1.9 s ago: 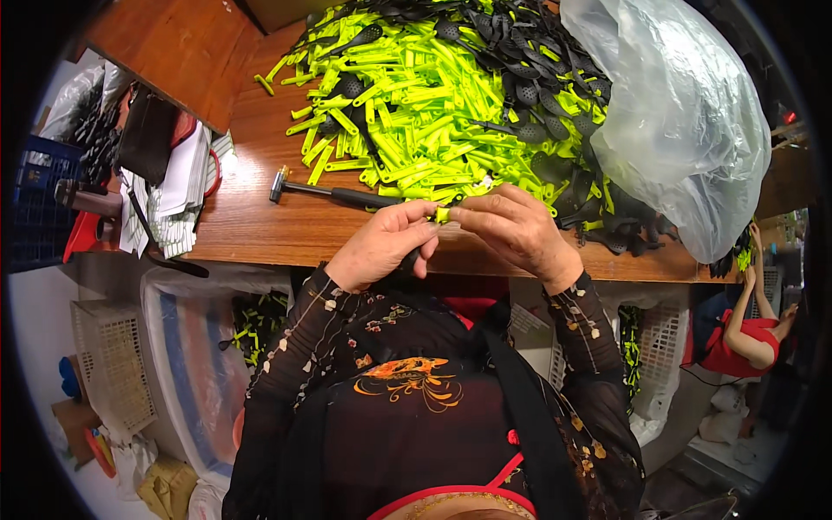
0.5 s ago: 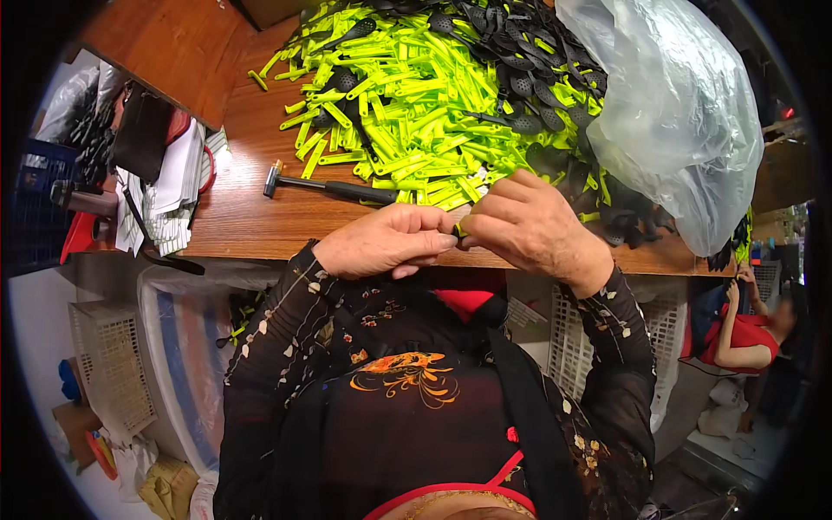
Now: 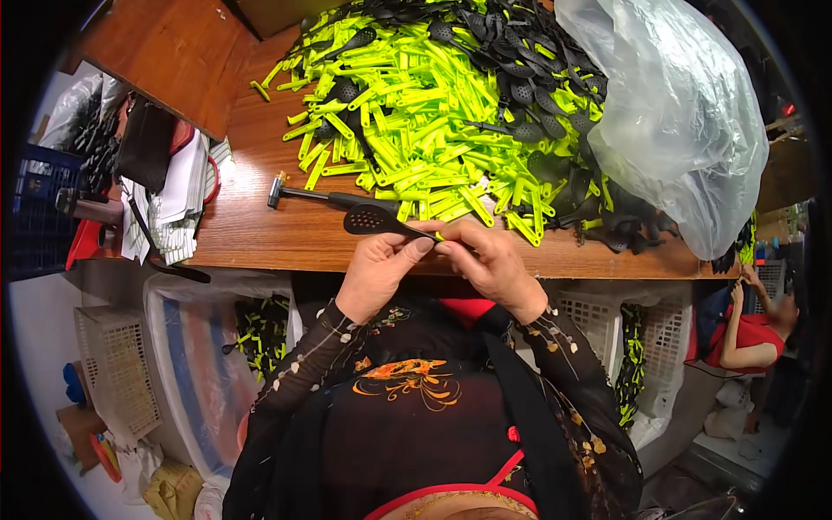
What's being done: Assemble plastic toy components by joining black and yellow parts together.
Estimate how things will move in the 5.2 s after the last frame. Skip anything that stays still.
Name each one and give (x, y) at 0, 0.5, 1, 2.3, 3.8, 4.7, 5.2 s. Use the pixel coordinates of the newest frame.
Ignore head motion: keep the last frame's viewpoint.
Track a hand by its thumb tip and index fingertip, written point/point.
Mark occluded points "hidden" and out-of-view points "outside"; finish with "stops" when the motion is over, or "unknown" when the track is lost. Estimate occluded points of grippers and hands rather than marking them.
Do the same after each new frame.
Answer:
black slotted toy spoon head: (380, 224) (354, 204) (361, 200) (335, 186) (319, 155) (333, 189) (306, 269)
yellow plastic handle: hidden hidden (455, 182) (415, 166) (401, 132) (430, 173) (366, 224)
left hand: (427, 243)/(439, 224) (390, 210)/(399, 202) (407, 198)/(413, 192) (382, 175)/(387, 165) (362, 141)/(374, 128) (402, 184)/(399, 151) (312, 227)/(357, 233)
right hand: (444, 243)/(444, 241) (446, 187)/(447, 175) (462, 182)/(461, 159) (436, 167)/(433, 156) (424, 139)/(395, 125) (434, 184)/(432, 178) (391, 218)/(377, 205)

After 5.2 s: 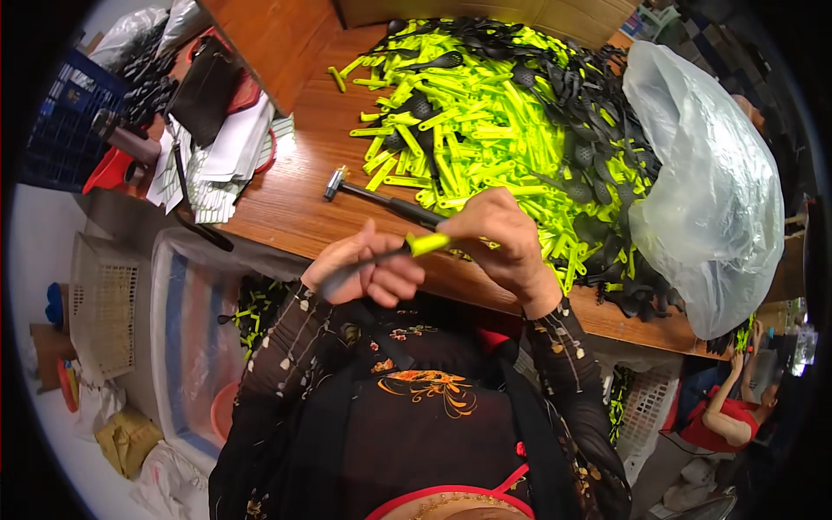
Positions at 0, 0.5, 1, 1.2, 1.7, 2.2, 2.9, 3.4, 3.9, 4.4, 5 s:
black slotted toy spoon head: (358, 269) (338, 310) (333, 313) (334, 312) hidden hidden (222, 228) stops
yellow plastic handle: (429, 243) (361, 254) (346, 248) (354, 252) (424, 236) (382, 228) (253, 194) stops
small hammer with black grip: (387, 203) (379, 199) (381, 243) (406, 207) (404, 184) stops
black slotted toy spoon head: (573, 187) (573, 187) (573, 187) (573, 187) (573, 187) (573, 187) (573, 187) (573, 187) (576, 191) (493, 194) (454, 166)
left hand: (372, 230)/(413, 247) (350, 280)/(358, 291) (342, 272)/(356, 279) (347, 278)/(357, 282) (408, 258)/(405, 245) (368, 240)/(375, 219) (462, 232)/(469, 221) (483, 218)/(489, 208) (508, 215)/(517, 214) (488, 206)/(498, 198) (475, 188)/(478, 179)
right hand: (452, 243)/(447, 229) (421, 219)/(415, 196) (451, 253)/(420, 235) (440, 231)/(429, 203) (428, 238)/(415, 224) (414, 225)/(403, 202) (508, 143)/(509, 133) (587, 182)/(590, 162) (572, 200)/(576, 194) (546, 220)/(547, 171) (511, 221)/(513, 213)

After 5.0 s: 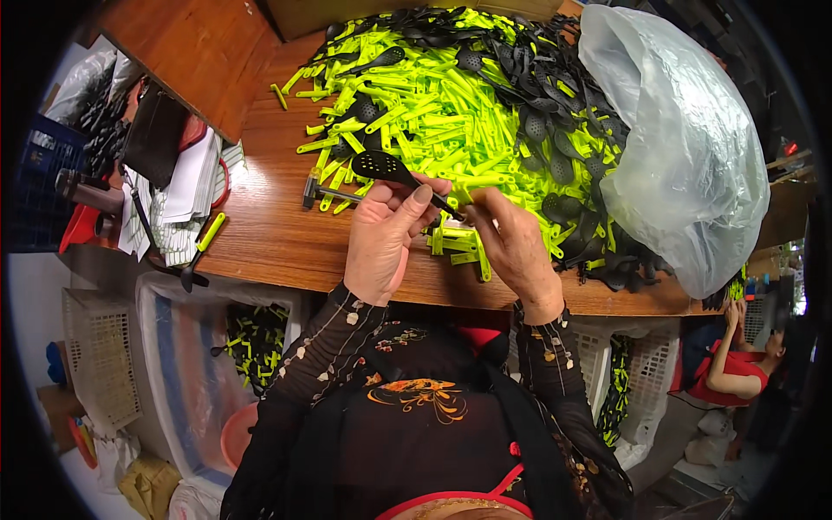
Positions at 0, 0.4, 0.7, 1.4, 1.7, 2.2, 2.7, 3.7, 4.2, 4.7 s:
black slotted toy spoon head: (394, 173) (392, 165) (377, 166) (379, 162) (383, 171) (376, 195) (359, 188) (349, 191) (315, 182) (217, 192)
yellow plastic handle: hidden hidden hidden hidden hidden hidden hidden (435, 200) (393, 195) (243, 145)
left hand: (424, 189)/(427, 178) (421, 183)/(420, 173) (407, 175)/(406, 167) (412, 176)/(407, 168) (420, 183)/(410, 172) (424, 206)/(435, 201) (400, 191)/(408, 183) (414, 197)/(421, 185) (381, 189)/(386, 176) (275, 172)/(291, 155)
right hand: (471, 215)/(472, 207) (463, 218)/(452, 200) (474, 206)/(467, 190) (453, 207)/(440, 200) (446, 200)/(439, 203) (438, 213)/(439, 210) (465, 145)/(460, 138) (431, 211)/(441, 186) (407, 200)/(405, 190) (525, 121)/(537, 117)

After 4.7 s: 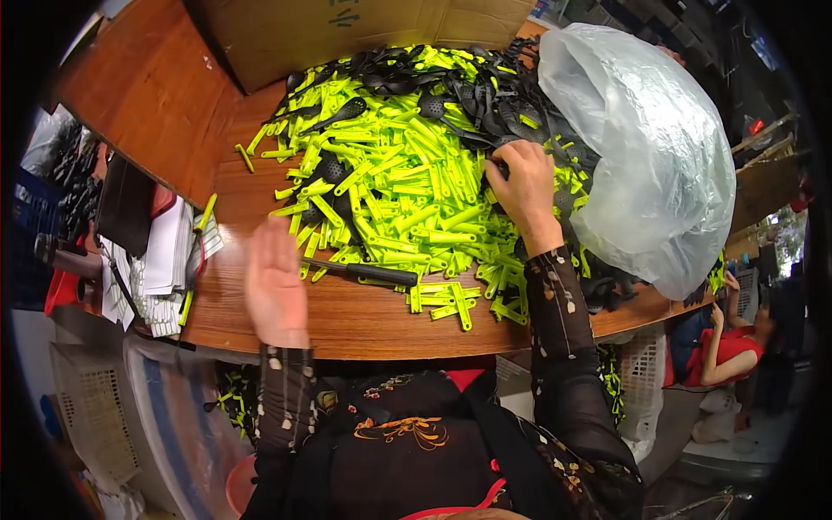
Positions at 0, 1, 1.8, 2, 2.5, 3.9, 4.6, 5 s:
black slotted toy spoon head: (499, 166) (352, 243) (337, 229) (337, 234) (335, 237) (299, 232) (307, 216) (315, 213)
left hand: (249, 243)/(263, 222) (357, 248)/(365, 237) (355, 237)/(349, 219) (351, 243)/(346, 225) (352, 244)/(350, 228) (335, 231)/(343, 223) (342, 209)/(351, 201) (348, 211)/(356, 203)
right hand: (490, 164)/(500, 159) (411, 197)/(412, 190) (408, 253)/(390, 234) (404, 262)/(390, 243) (405, 261)/(409, 251) (365, 180)/(345, 173) (349, 156)/(351, 150) (408, 147)/(407, 141)

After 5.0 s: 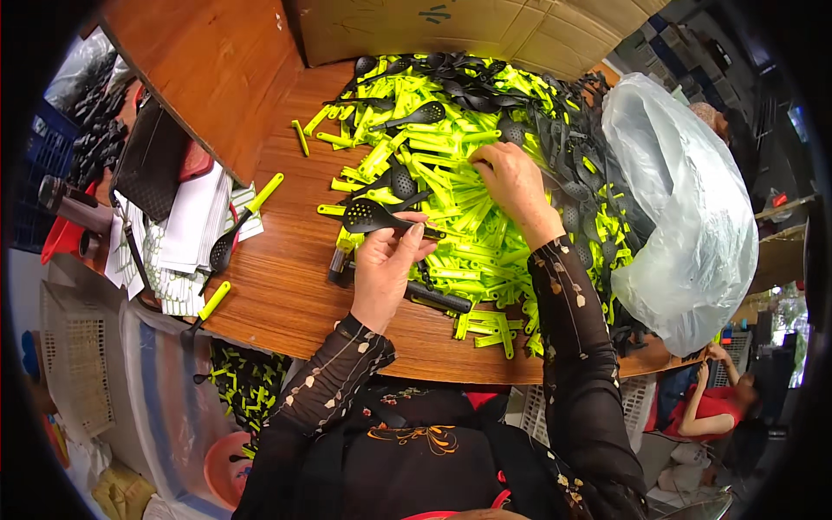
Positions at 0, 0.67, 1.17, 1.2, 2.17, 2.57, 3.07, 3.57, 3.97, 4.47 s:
black slotted toy spoon head: (380, 218) (379, 214) (357, 213) (353, 213) (353, 211) (357, 219) (341, 216) (324, 229) (267, 215) (269, 279)
yellow plastic handle: hidden (461, 195) (462, 221) (463, 221) (421, 216) (425, 221) (421, 226) (423, 243) (340, 216) (309, 227)
black slotted toy spoon head: (421, 116) (421, 116) (421, 116) (421, 116) (421, 116) (421, 116) (421, 116) (421, 116) (421, 116) (386, 126)
left hand: (419, 225)/(425, 217) (417, 221)/(425, 213) (398, 213)/(406, 203) (396, 212)/(403, 202) (394, 211)/(404, 201) (406, 218)/(412, 207) (409, 227)/(404, 211) (400, 243)/(392, 224) (331, 234)/(353, 212) (365, 158)/(387, 162)
right hand: (479, 166)/(478, 160) (486, 166)/(482, 154) (498, 226)/(489, 216) (496, 227)/(488, 217) (439, 225)/(426, 209) (443, 227)/(434, 211) (421, 234)/(424, 221) (448, 251)/(451, 248) (371, 227)/(371, 217) (396, 133)/(388, 120)

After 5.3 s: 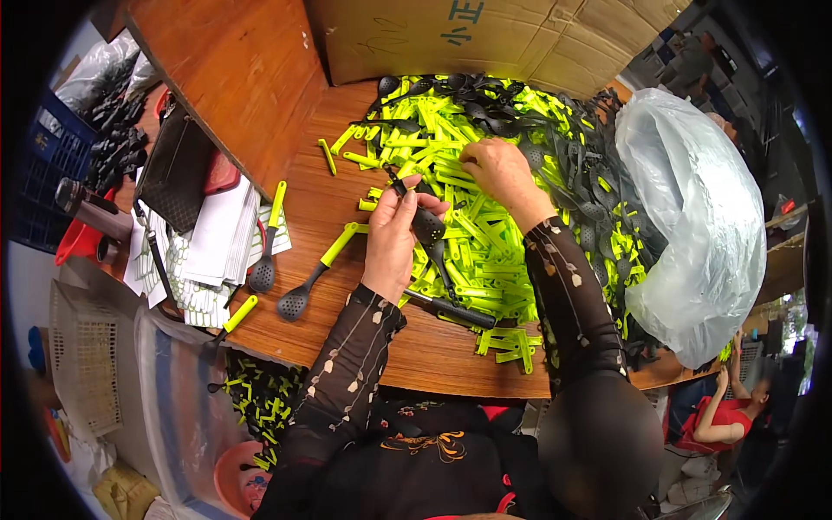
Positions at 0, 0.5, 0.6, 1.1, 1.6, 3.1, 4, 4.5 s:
black slotted toy spoon head: (419, 216) (448, 231) (448, 232) (457, 234) (453, 232) (452, 238) (456, 232) (461, 233)
yellow plastic handle: hidden (490, 167) (493, 174) (477, 199) (479, 189) (506, 183) (486, 191) (483, 194)
left hand: (410, 189)/(420, 179) (445, 204)/(453, 184) (446, 205)/(455, 185) (461, 214)/(466, 188) (452, 209)/(461, 186) (458, 219)/(466, 201) (467, 230)/(476, 212) (471, 232)/(475, 216)
right hand: (465, 164)/(468, 156) (485, 177)/(480, 171) (491, 181)/(484, 175) (481, 200)/(479, 189) (473, 198)/(482, 195) (491, 193)/(499, 170) (488, 186)/(489, 187) (474, 210)/(478, 192)

